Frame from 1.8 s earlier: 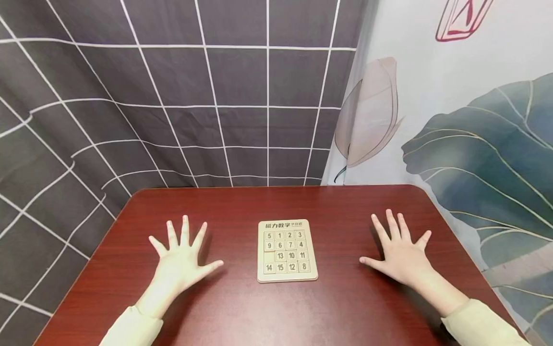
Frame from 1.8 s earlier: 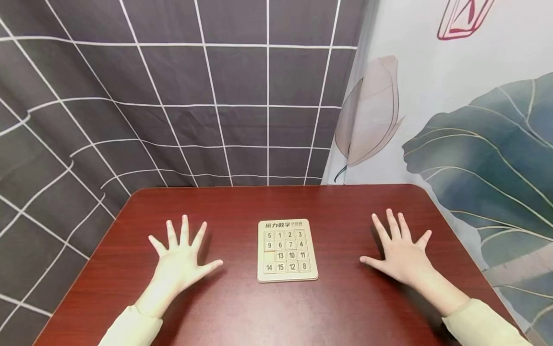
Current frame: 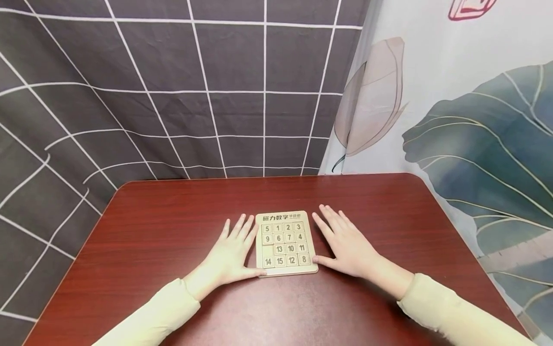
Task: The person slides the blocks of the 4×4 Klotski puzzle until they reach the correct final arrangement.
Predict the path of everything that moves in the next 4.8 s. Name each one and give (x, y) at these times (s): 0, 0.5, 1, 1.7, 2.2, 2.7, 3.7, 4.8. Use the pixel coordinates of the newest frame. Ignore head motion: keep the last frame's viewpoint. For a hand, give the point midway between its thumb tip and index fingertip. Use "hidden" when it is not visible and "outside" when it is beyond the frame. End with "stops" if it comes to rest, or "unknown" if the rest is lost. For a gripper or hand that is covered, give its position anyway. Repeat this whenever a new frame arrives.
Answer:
wooden tile number 13: (279, 249) (279, 249) (279, 249) (276, 241) (268, 242) stops
wooden tile number 10: (290, 248) (290, 248) (290, 248) (290, 248) (290, 248) (290, 248) (279, 242) (279, 242)
wooden tile number 11: (302, 248) (302, 248) hidden hidden hidden hidden hidden (291, 241)
right hand: (317, 236) (301, 251) (290, 259) (280, 256) (280, 254) (301, 251) (288, 255) (303, 255)

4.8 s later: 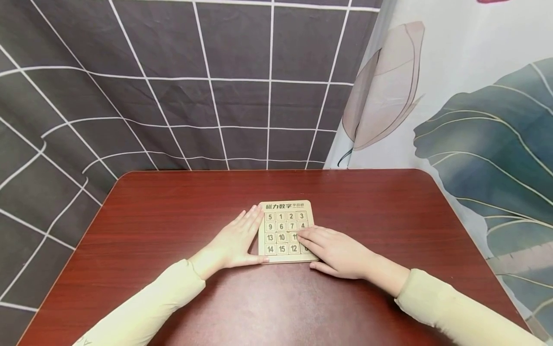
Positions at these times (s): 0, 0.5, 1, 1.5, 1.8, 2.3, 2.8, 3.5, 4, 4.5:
wooden tile number 4: (302, 226) (303, 226) (303, 226) (305, 238) stops
wooden tile number 3: (302, 216) (302, 216) (302, 216) (302, 216) (302, 216) (302, 218) (304, 227) stops
right hand: (307, 253) (307, 248) (314, 242) (317, 255) (314, 243) (310, 233) (313, 244) (301, 231) (309, 231) (306, 230)

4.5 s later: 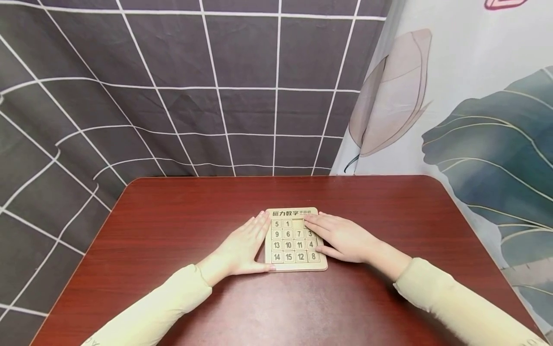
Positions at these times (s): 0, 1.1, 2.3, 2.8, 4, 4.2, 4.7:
wooden tile number 1: (288, 224) (298, 223) hidden hidden hidden hidden (299, 222)
wooden tile number 5: (276, 224) (276, 224) (279, 223) (289, 223) hidden hidden (288, 223)
wooden tile number 9: (276, 235) (276, 235) (276, 235) (276, 235) (278, 223) stops
right hand: (313, 237) (305, 237) (287, 237) (297, 237) (287, 235) (287, 236) (289, 257)

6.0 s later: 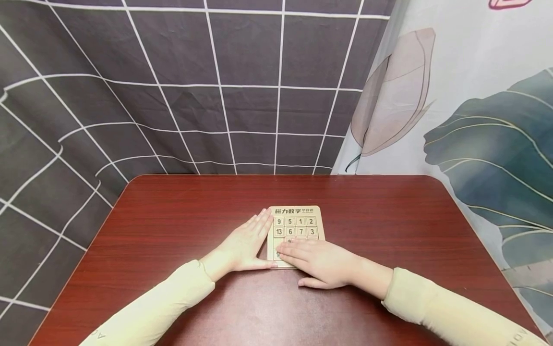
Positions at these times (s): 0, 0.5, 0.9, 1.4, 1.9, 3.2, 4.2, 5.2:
wooden tile number 4: hidden hidden hidden hidden hidden hidden (313, 241) (315, 253)
wooden tile number 15: (291, 254) (291, 254) (291, 254) (289, 253) (279, 254) stops
right hand: (292, 269) (289, 256) (296, 262) (298, 267) (295, 264) (309, 267) (316, 268) (327, 269)

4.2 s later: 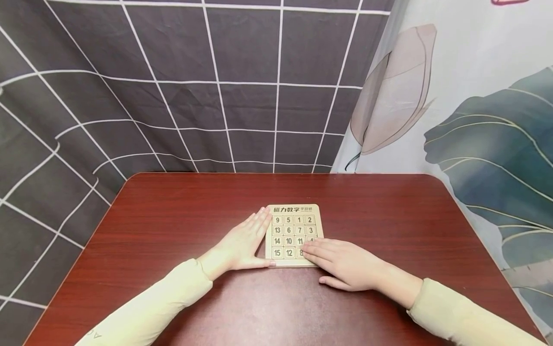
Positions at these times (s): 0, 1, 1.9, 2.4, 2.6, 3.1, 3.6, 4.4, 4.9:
wooden tile number 4: (312, 240) (313, 252) stops
wooden tile number 3: (311, 230) (311, 230) (311, 233) (312, 241) stops
wooden tile number 2: (309, 219) (309, 219) (309, 219) (309, 219) (309, 219) (310, 222) (312, 230) stops
right hand: (315, 267) (326, 268) (321, 254) (323, 257) (322, 248) (319, 239) (322, 250) (308, 235) (318, 234)

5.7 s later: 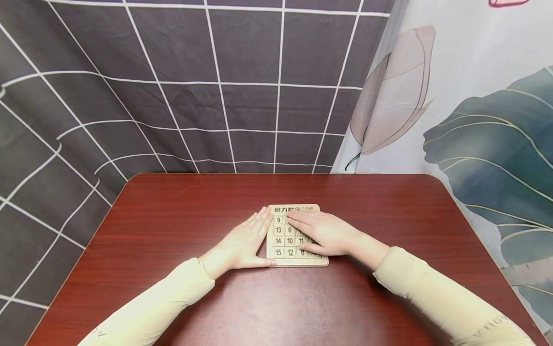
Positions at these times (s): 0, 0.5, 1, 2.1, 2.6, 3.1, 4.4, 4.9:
wooden tile number 9: (278, 220) (278, 220) (278, 220) hidden (289, 219) stops
wooden tile number 14: (278, 241) (278, 241) (278, 241) (278, 241) (278, 241) (278, 241) (279, 231) (278, 230)

